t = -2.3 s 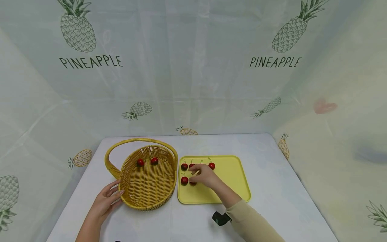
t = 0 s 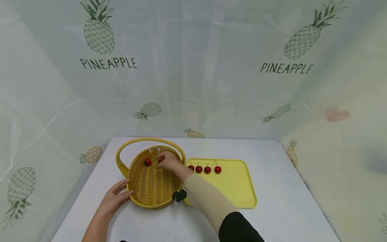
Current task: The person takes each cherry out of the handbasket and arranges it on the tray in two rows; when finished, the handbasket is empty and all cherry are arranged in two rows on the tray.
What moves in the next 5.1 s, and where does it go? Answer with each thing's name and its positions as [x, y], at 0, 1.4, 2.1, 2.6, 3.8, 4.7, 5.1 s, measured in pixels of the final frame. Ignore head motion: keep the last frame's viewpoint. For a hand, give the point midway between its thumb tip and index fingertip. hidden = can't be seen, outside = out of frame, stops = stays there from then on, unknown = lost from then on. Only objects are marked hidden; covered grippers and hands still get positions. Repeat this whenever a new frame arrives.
red cherry: [161, 160] [160, 161] [156, 161] [157, 171] [179, 183] [198, 183] [204, 185]
right hand: [154, 165] [155, 166] [151, 165] [154, 176] [177, 189] [198, 188] [203, 189]

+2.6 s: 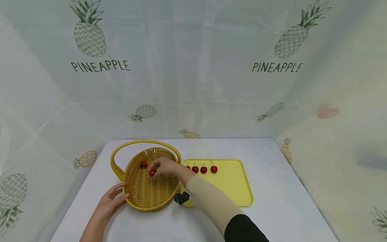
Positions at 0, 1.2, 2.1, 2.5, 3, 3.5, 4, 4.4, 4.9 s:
red cherry: [152, 173] [175, 184] [194, 183] [200, 185] [205, 185] stops
right hand: [150, 178] [173, 190] [194, 188] [200, 189] [205, 188] [207, 187] stops

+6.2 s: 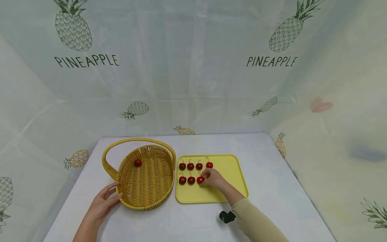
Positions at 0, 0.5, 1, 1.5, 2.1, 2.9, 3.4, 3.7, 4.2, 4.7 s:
right hand: [201, 184] [198, 180] [179, 181] [159, 184] [143, 177] [136, 169] [133, 168] [132, 170] [133, 170] [136, 172]

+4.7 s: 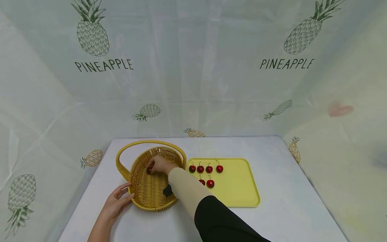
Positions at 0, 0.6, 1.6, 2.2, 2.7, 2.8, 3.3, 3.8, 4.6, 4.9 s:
red cherry: [149, 169] [150, 172] [157, 183] [169, 187] [180, 185] [182, 184] [196, 182] [206, 183] [215, 185] [218, 184]
right hand: [148, 173] [147, 176] [155, 187] [167, 191] [178, 189] [180, 189] [194, 188] [204, 188] [215, 189] [217, 188]

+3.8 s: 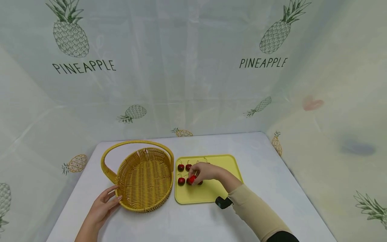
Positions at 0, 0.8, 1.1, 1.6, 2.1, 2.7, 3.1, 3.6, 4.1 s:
red cherry: [193, 179] [203, 180] [206, 180] [210, 178] stops
right hand: [192, 185] [203, 185] [205, 184] stops

